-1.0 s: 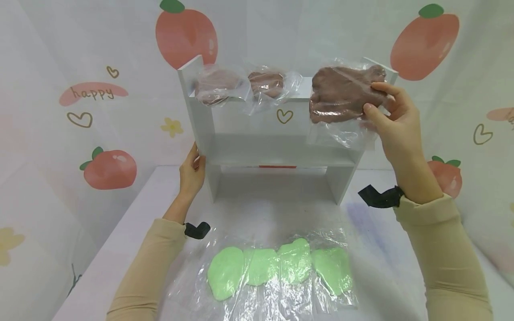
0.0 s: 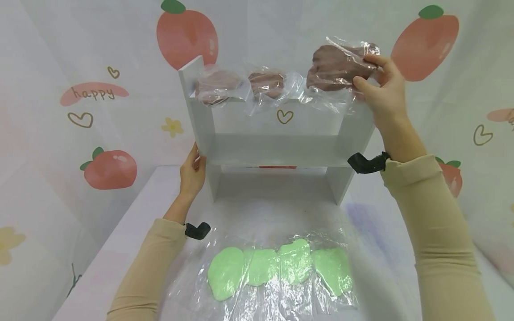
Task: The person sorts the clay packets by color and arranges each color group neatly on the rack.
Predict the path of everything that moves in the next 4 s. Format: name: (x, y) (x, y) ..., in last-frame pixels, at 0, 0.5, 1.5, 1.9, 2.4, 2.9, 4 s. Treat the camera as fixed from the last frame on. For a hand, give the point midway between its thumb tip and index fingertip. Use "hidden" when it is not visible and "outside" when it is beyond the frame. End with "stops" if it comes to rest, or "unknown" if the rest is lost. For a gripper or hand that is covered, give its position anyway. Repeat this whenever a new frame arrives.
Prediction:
large brown clay packet: (341, 68) (333, 84) stops
right hand: (357, 65) (349, 76) (357, 71) (366, 78) (363, 103) (347, 140) (331, 206)

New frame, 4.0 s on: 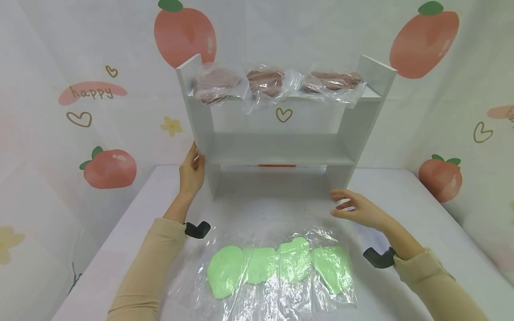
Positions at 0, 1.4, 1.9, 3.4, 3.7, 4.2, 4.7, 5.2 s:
green clay packet: (332, 268) (332, 268) (331, 266) (329, 227) (324, 222) (315, 214) (306, 207) (292, 195)
right hand: (330, 205) (329, 243) (326, 243) (332, 211) (327, 207) (320, 201) (310, 193) (298, 181)

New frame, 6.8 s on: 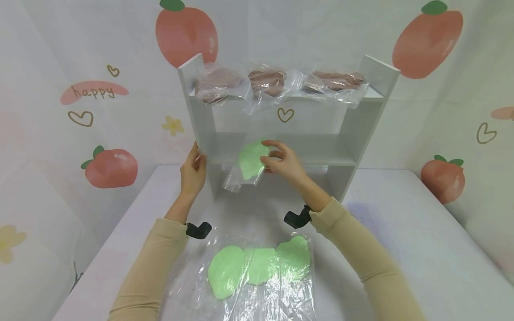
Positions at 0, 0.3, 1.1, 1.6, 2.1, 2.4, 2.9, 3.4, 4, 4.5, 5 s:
green clay packet: (254, 160) (250, 154) (245, 149) (239, 148) (232, 148) (228, 148) stops
right hand: (258, 151) (254, 148) (248, 151) (239, 149) (238, 148) (238, 146) (243, 147) (254, 163) (282, 199) (298, 223) (300, 239)

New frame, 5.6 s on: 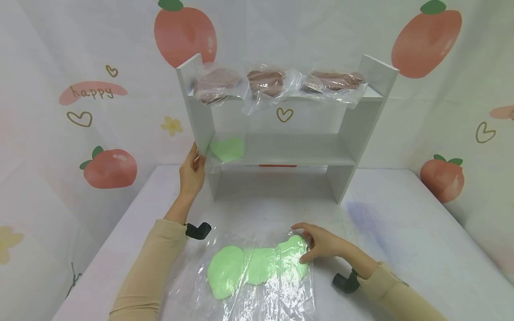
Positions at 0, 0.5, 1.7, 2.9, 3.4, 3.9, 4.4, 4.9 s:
green clay packet: (292, 259) (290, 258) (300, 227) (304, 200) (302, 190) (300, 179) (297, 172) (292, 162)
right hand: (294, 246) (292, 246) (303, 221) (310, 200) (311, 194) (309, 181) (304, 170) (298, 162)

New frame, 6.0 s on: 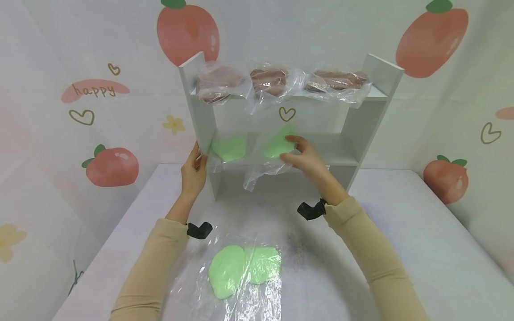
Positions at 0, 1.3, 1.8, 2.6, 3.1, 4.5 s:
green clay packet: (280, 144) (269, 142) stops
right hand: (281, 146) (271, 146) (276, 147) (284, 182) (277, 227) (266, 258)

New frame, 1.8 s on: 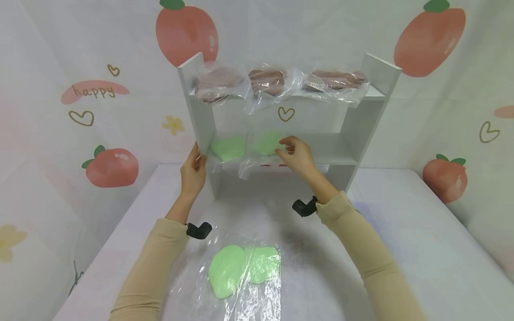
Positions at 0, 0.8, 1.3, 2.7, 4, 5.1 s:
green clay packet: (263, 265) (263, 265) (263, 265) (263, 265) (268, 244) (289, 208)
right hand: (275, 147) (283, 182) (276, 227) (266, 257) (273, 241) (295, 208)

